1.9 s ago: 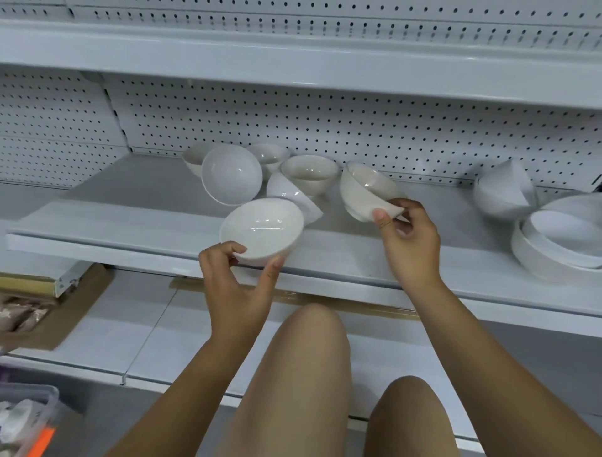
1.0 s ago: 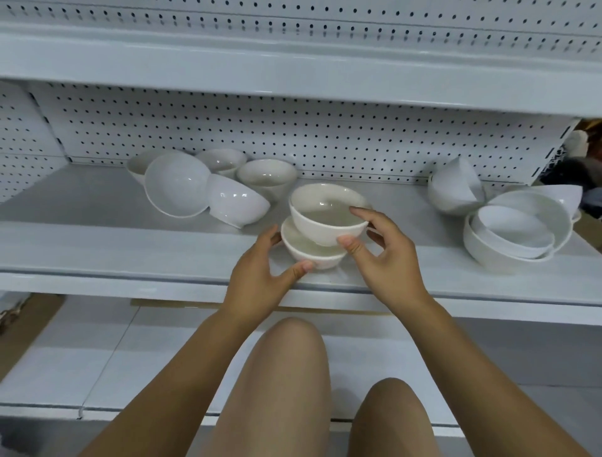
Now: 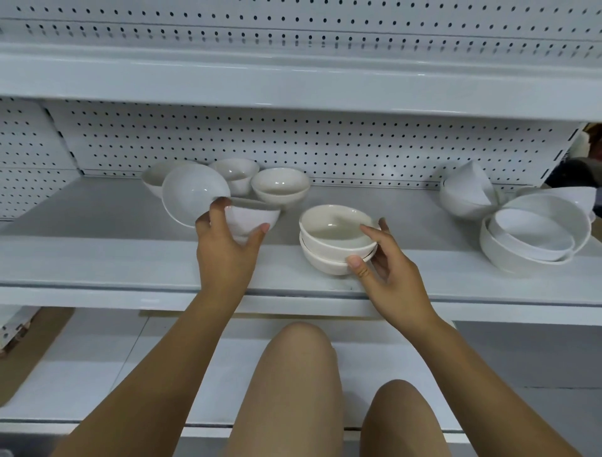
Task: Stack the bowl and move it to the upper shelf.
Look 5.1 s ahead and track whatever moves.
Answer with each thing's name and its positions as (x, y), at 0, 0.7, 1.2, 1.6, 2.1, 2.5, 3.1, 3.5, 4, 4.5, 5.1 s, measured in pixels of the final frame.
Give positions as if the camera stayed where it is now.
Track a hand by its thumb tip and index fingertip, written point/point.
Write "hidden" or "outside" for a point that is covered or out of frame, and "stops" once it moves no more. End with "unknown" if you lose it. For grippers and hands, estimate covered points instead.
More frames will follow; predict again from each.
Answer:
cream ceramic bowl: (333, 263) (333, 263) (333, 263) (333, 263) (333, 263) (333, 263) (333, 263) (333, 263) (331, 247) (329, 223) (330, 221)
cream ceramic bowl: (338, 233) (332, 231) (331, 229) (312, 225) (314, 223) (312, 224) (311, 244) (311, 244) (334, 232) (331, 214) (330, 214)
cream ceramic bowl: (280, 187) (280, 187) (280, 187) (280, 187) (284, 184) (303, 159) (310, 208) (310, 215) (337, 208) (335, 194) (334, 194)
off-white ceramic bowl: (234, 174) (234, 174) (234, 174) (234, 174) (234, 174) (234, 174) (234, 174) (234, 174) (234, 174) (234, 174) (255, 175)
bright white glossy bowl: (248, 217) (232, 219) stops
left hand: (266, 225)/(229, 202) (298, 256)/(270, 229) (333, 255)/(309, 231) (316, 251)/(288, 222) (316, 248)/(290, 222) (318, 247)/(285, 218) (299, 237)/(277, 214) (295, 238)/(282, 220) (268, 193)/(280, 205) (266, 173)/(249, 167) (259, 182)/(247, 183)
right hand: (351, 260)/(358, 227) (345, 253)/(359, 211) (369, 196)/(362, 190) (306, 180)/(303, 174) (299, 195)/(302, 190) (327, 167)/(329, 167) (339, 219)/(345, 214) (336, 226)/(335, 204) (316, 239)/(363, 187) (315, 226)/(368, 179) (314, 224)/(367, 178)

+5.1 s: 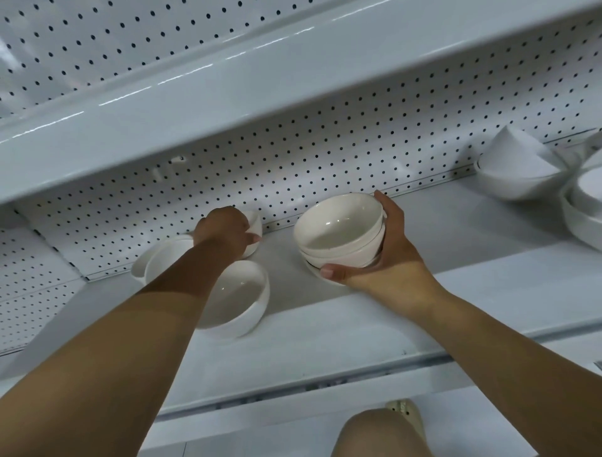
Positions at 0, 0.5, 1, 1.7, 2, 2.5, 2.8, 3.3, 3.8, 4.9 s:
cream ceramic bowl: (341, 268) (344, 269) (345, 272) (346, 272) (346, 273) (346, 273) (344, 281) (411, 333) hidden hidden
cream ceramic bowl: (341, 254) (344, 252) (344, 257) (346, 257) (346, 259) (344, 257) (342, 264) (411, 312) hidden hidden
cream ceramic bowl: (339, 228) (338, 226) (339, 237) (343, 244) (342, 246) (340, 243) (338, 251) (412, 302) hidden hidden
off-white ceramic bowl: (247, 229) (258, 199) (312, 195) (336, 216) (335, 217) (331, 216) (332, 221) (408, 245) hidden hidden
left hand: (256, 234)/(241, 241) (257, 209)/(245, 227) (299, 219)/(297, 209) (309, 234)/(318, 221) (304, 234)/(318, 229) (316, 217)/(314, 227) (312, 221)/(319, 228) (369, 242)/(372, 226) unknown
right hand: (325, 274)/(375, 192) (329, 273)/(373, 195) (329, 271)/(369, 198) (331, 265)/(364, 210) (334, 265)/(365, 212) (333, 265)/(359, 216) (341, 275)/(355, 234) (409, 325)/(430, 246) unknown

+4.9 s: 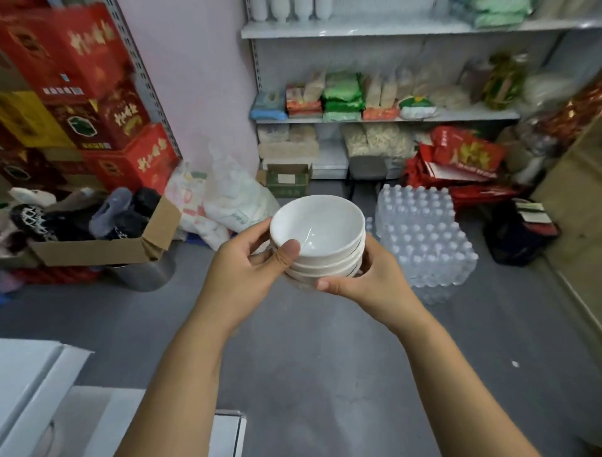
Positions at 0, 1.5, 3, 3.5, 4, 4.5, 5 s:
cream ceramic bowl: (322, 278) (276, 24) outside outside outside (342, 4) (343, 5)
cream ceramic bowl: (321, 268) (277, 20) outside outside outside (343, 1) (343, 2)
cream ceramic bowl: (320, 257) (277, 15) outside outside outside outside outside
off-white ceramic bowl: (317, 229) outside outside outside outside outside outside
left hand: (300, 242)/(292, 217) (268, 15)/(265, 11) outside outside outside outside (328, 22)/(322, 23)
right hand: (316, 287)/(331, 230) (279, 47)/(288, 27) outside (342, 0)/outside (344, 13)/(350, 2) (338, 18)/(351, 6) (338, 16)/(347, 7)

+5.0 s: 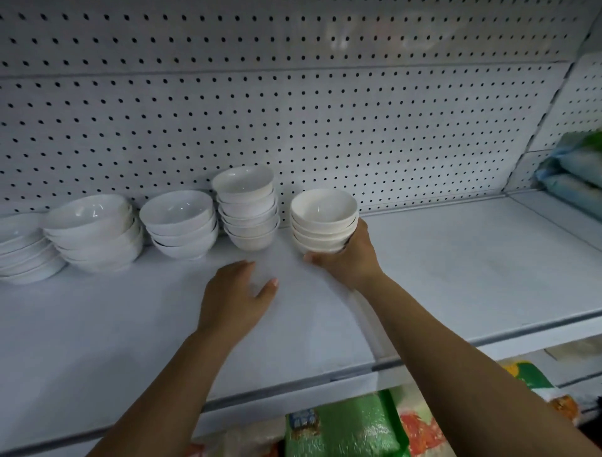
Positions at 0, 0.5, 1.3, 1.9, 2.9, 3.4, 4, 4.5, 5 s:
cream ceramic bowl: (323, 245) (315, 228) (329, 264) hidden hidden hidden hidden hidden hidden
cream ceramic bowl: (324, 236) (315, 219) (327, 253) hidden hidden hidden hidden hidden hidden
cream ceramic bowl: (324, 227) (315, 210) (326, 242) hidden hidden hidden hidden hidden hidden
off-white ceramic bowl: (324, 209) (313, 193) (324, 225) hidden hidden hidden hidden hidden hidden
left hand: (276, 281)/(254, 269) (278, 285)/(255, 275) outside unknown
right hand: (306, 259)/(328, 223) (298, 236)/(333, 209) outside/(273, 368) unknown

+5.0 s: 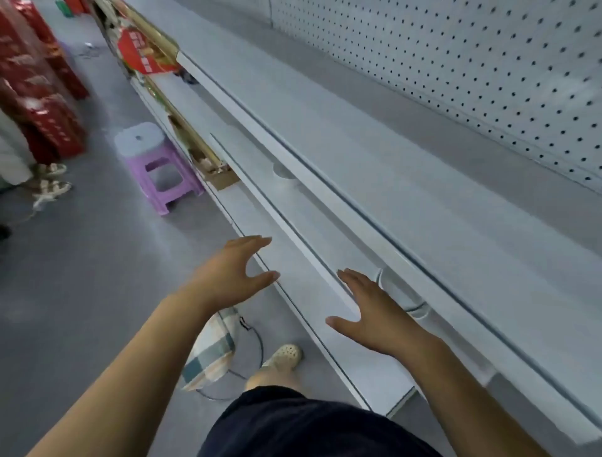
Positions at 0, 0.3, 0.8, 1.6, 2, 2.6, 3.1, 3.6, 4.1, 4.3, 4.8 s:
small deep white bowl: (399, 289) (399, 289) (399, 289) (399, 283) (395, 282) (363, 250) (352, 237) (360, 225) (363, 231) stops
small deep white bowl: hidden hidden hidden (441, 242) (441, 242) (441, 242) (441, 242) (441, 242) (438, 240) (440, 242) (420, 227)
left hand: (277, 271)/(269, 233) (290, 234)/(296, 209) (345, 274)/(356, 258) (350, 263)/(369, 253) (363, 265)/(384, 251) (345, 245)/(369, 228) (339, 237)/(354, 225) (356, 232)/(357, 216) (358, 237)/(365, 219) (358, 234)/(367, 214) (360, 227)/(373, 214)
right hand: (327, 317)/(338, 268) (313, 267)/(342, 242) (342, 302)/(377, 299) (384, 289)/(393, 293) (390, 290)/(389, 291) (363, 264)/(355, 262) (354, 248)/(360, 244) (398, 226)/(421, 233) (423, 233)/(435, 248) (429, 234)/(439, 252) (414, 227)/(410, 243)

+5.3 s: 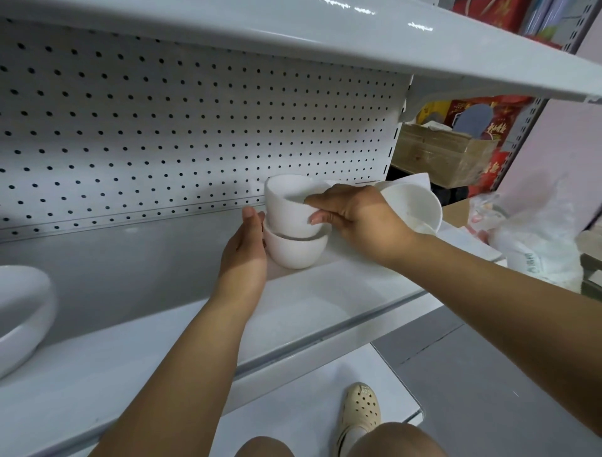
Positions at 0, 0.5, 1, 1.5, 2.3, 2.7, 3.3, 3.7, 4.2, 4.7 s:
small deep white bowl: (295, 249) (300, 251) (304, 250) (324, 255) (323, 253) (323, 256) (323, 256) (322, 258) (319, 257) (319, 270)
small deep white bowl: (295, 204) (296, 213) (302, 213) (324, 217) (324, 218) (324, 219) (322, 230) (321, 231) (321, 230) (321, 242)
small deep white bowl: (414, 180) (414, 180) (414, 180) (406, 181) (396, 161) (359, 166) (324, 198) (323, 198) (326, 200) (325, 208)
left hand: (252, 202)/(279, 214) (284, 210)/(276, 201) (302, 228)/(275, 206) (310, 231)/(294, 212) (318, 237)/(293, 193) (315, 236)/(292, 196) (312, 233)/(292, 196) (306, 230)/(296, 199) (304, 228)/(294, 203) (293, 220)/(277, 199)
right hand: (320, 214)/(307, 204) (316, 227)/(311, 208) (431, 158)/(431, 157) (400, 174)/(405, 175) (412, 140)/(422, 151) (387, 159)/(394, 161) (349, 206)/(356, 203) (346, 204)/(353, 200) (331, 259)/(351, 236) (321, 268)/(342, 234)

